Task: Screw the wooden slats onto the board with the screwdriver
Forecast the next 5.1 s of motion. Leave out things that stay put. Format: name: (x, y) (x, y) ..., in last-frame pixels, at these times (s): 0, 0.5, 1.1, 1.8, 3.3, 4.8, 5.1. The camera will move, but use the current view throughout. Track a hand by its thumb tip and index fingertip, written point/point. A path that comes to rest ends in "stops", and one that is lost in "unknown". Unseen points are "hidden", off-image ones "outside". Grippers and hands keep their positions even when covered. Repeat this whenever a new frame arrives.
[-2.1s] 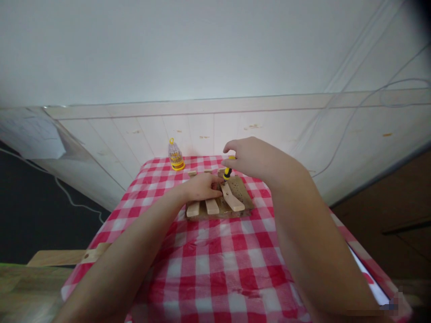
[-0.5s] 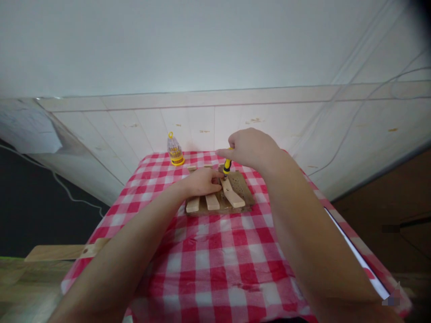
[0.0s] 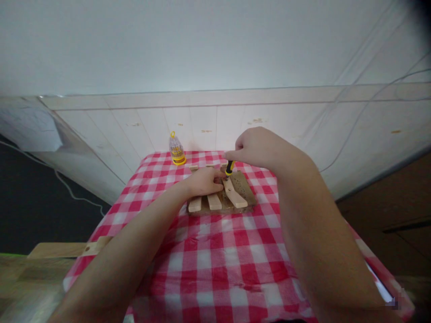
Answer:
yellow and black screwdriver: (230, 165) (229, 162) (230, 164) (229, 166) (255, 136) (255, 149) (248, 152)
left hand: (220, 187)/(226, 185) (221, 187)/(224, 186) (219, 186)/(226, 184) (220, 186)/(225, 184) (221, 188)/(228, 179) (220, 180)/(230, 175) (221, 181)/(231, 175)
right hand: (227, 155)/(236, 159) (228, 152)/(226, 147) (225, 152)/(233, 154) (220, 151)/(233, 150) (269, 122)/(278, 141) (264, 138)/(270, 148) (256, 142)/(259, 151)

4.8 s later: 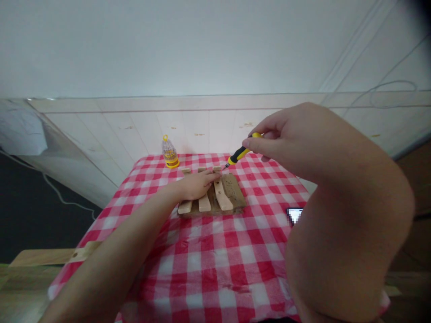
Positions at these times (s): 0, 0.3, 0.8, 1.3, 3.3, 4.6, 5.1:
yellow and black screwdriver: (240, 153) (235, 155) (238, 153) (237, 156) (131, 236) (179, 165) (228, 149)
small metal screw: hidden hidden hidden hidden hidden (150, 222) (189, 174)
left hand: (211, 182)/(222, 177) (212, 183)/(222, 176) (214, 191)/(221, 181) (202, 179)/(215, 175) unknown
right hand: (248, 142)/(255, 151) (241, 146)/(245, 154) (247, 143)/(249, 153) (243, 146)/(242, 152) (129, 247)/(144, 229) (184, 162)/(189, 151) (242, 137)/(230, 136)

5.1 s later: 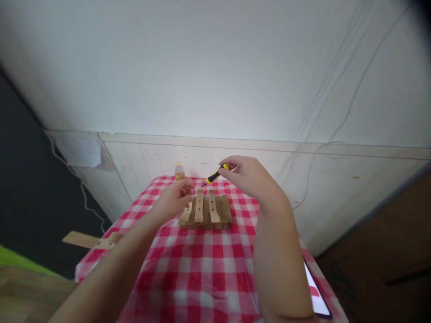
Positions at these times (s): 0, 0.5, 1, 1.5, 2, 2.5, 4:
yellow and black screwdriver: (215, 176) (231, 188) (227, 195) (223, 194) (220, 193) stops
small metal screw: (192, 190) (209, 199) (214, 205) stops
left hand: (190, 198)/(194, 192) (209, 202)/(209, 198) (216, 205)/(215, 202) (216, 210)/(215, 211) stops
right hand: (221, 170)/(218, 169) (237, 181)/(230, 182) (231, 190)/(227, 192) (226, 189)/(223, 188) (223, 188)/(220, 188) (219, 189)/(217, 188) (218, 185)/(217, 185)

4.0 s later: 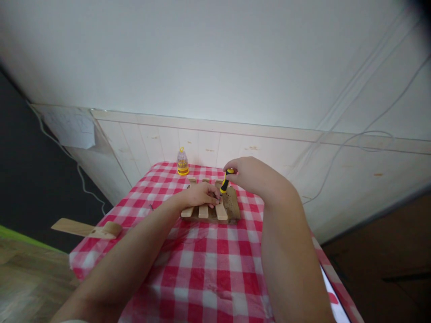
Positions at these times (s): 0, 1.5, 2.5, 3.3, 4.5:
yellow and black screwdriver: (226, 183) (215, 183) (219, 162) (214, 178) (218, 178)
left hand: (220, 204)/(219, 202) (222, 198)/(218, 199) (225, 161)/(223, 161) (219, 177)/(216, 173) (222, 177)/(219, 174)
right hand: (228, 175)/(225, 175) (218, 189)/(217, 185) (220, 201)/(218, 198) stops

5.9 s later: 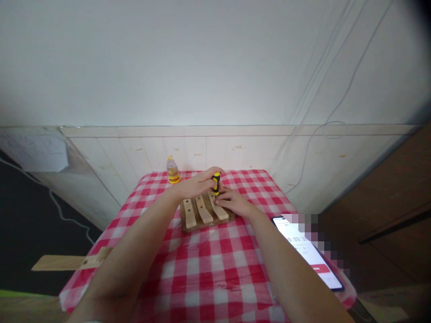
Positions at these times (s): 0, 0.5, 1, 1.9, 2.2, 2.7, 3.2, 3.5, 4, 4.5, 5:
yellow and black screwdriver: (216, 184) (217, 184) (217, 183) (218, 184) (217, 184) (217, 184) (220, 184) (213, 183) (229, 192) (220, 183) (218, 184)
left hand: (219, 184)/(224, 177) (224, 185)/(219, 179) (223, 183)/(220, 175) (223, 171)/(222, 175) (227, 181)/(217, 175) (227, 181)/(218, 177) (225, 177)/(224, 179) (226, 177)/(221, 172) (236, 206)/(237, 190) (229, 181)/(226, 177) (227, 185)/(221, 176)

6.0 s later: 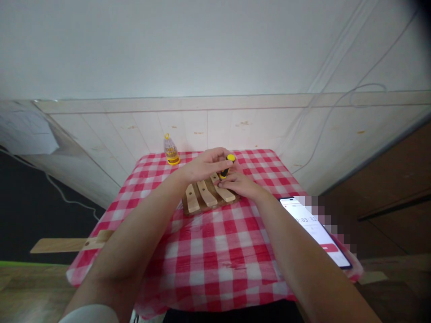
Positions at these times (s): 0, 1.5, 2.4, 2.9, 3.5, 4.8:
yellow and black screwdriver: (226, 168) (222, 167) (226, 165) (222, 163) (220, 163) (217, 163)
left hand: (235, 162)/(230, 162) (230, 155)/(234, 154) (231, 159)/(233, 160) (234, 167)/(232, 156) (225, 165)/(228, 155) (228, 156)/(223, 156)

